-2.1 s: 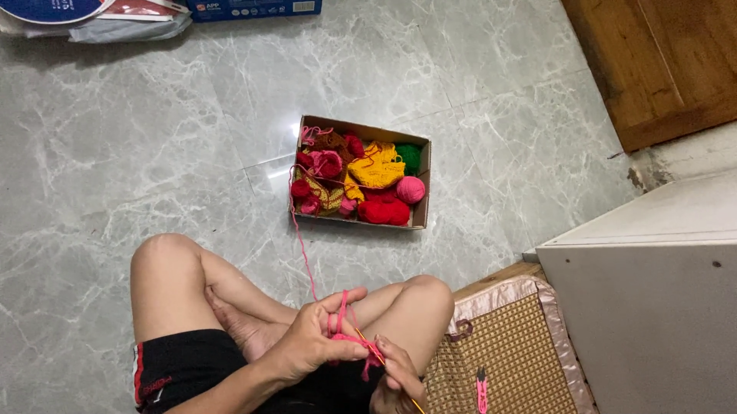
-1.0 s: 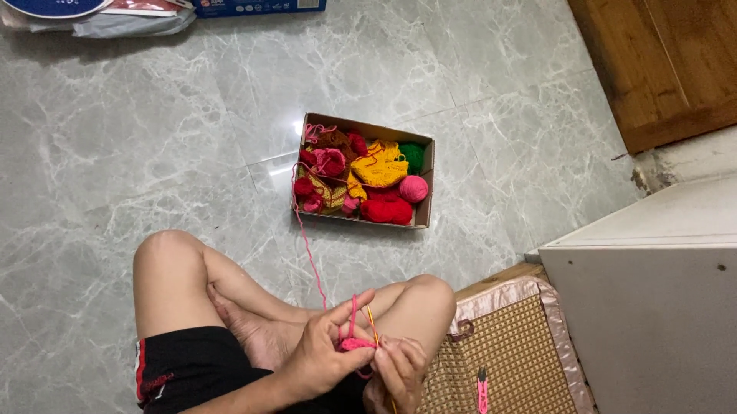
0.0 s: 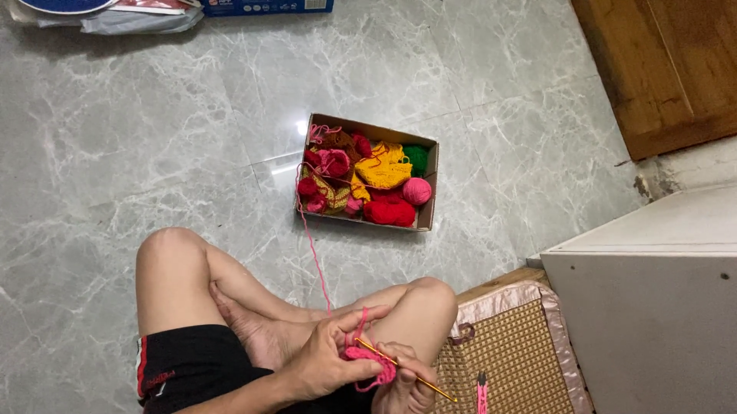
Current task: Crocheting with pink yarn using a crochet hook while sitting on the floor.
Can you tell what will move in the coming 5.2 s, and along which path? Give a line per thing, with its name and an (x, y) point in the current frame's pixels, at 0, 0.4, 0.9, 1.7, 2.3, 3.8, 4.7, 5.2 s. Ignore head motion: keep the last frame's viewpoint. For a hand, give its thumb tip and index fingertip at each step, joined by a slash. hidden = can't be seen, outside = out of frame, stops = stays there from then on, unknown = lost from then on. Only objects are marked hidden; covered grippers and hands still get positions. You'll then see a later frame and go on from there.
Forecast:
gold crochet hook: (403, 369) (403, 373) (387, 358) (413, 375) (401, 351) (408, 352) (382, 326) (364, 315)
pink crochet piece with yarn: (373, 362) (375, 363) (367, 357) (349, 361) (366, 355) (362, 350) (361, 342) (350, 335)
left hand: (376, 371)/(388, 311) (379, 364)/(380, 304) (367, 361)/(382, 311) (348, 356)/(369, 338) (374, 364)/(384, 318) (378, 360)/(386, 309) (357, 335)/(364, 327) (344, 326)/(349, 317)
right hand: (408, 377)/(403, 364) (407, 385)/(403, 367) (397, 385)/(393, 365) (426, 382)/(416, 371) (412, 357)/(401, 346) (420, 356)/(408, 346) (398, 343)/(389, 335) (361, 322)/(357, 304)

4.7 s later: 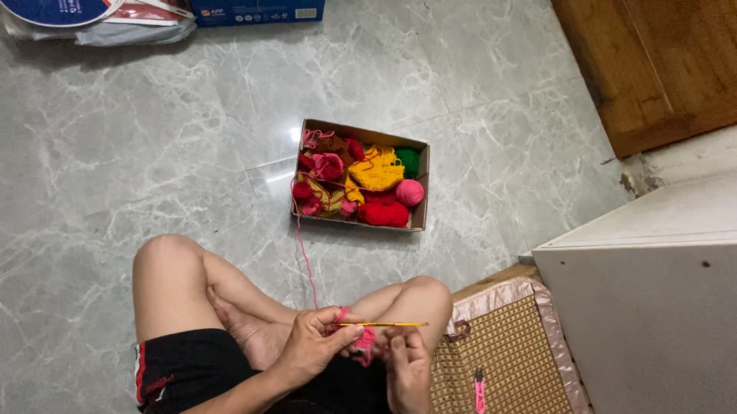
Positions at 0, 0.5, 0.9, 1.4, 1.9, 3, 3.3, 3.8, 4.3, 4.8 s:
gold crochet hook: (381, 324) (364, 314) (372, 311) (359, 350) (386, 344) outside (382, 375) outside (480, 392) outside
pink crochet piece with yarn: (362, 342) (350, 334) (322, 334) (334, 340) (357, 364) (345, 388) (358, 371) (407, 401) (442, 407) outside
left hand: (357, 334)/(363, 326) (344, 325)/(349, 317) (338, 331)/(344, 321) (340, 345)/(341, 300) (352, 368)/(367, 325) (338, 394)/(358, 366) (364, 388)/(370, 332) (407, 395)/(405, 378) outside/(435, 300) (436, 394)/(410, 402)
right hand: (397, 341)/(388, 334) (361, 322)/(356, 304) (350, 316)/(352, 313) (350, 349)/(352, 340) (389, 349)/(385, 337) (382, 402)/(375, 385) (367, 397)/(376, 386) outside/(458, 410) (479, 397)/(470, 384) outside

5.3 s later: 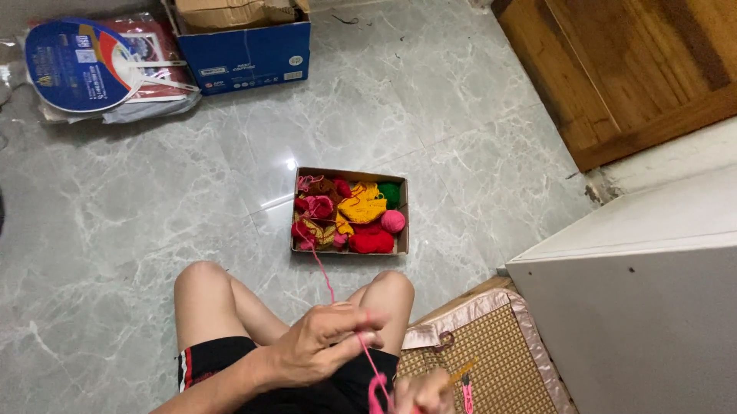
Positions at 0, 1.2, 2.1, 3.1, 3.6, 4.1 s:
gold crochet hook: (449, 383) (405, 372) (417, 363) (407, 364) (391, 372) (391, 382)
pink crochet piece with yarn: (381, 399) (369, 356) (364, 368) (366, 353) (361, 360) (347, 366)
left hand: (367, 346)/(384, 316) (379, 358)/(352, 282) (359, 361)/(379, 295) (376, 356)/(364, 288) (364, 364)/(382, 297) (348, 356)/(383, 313)
right hand: (433, 395)/(424, 388) (391, 368)/(392, 355) (424, 368)/(414, 360) (386, 358)/(386, 347) (404, 393)/(395, 381) (410, 398)/(394, 382)

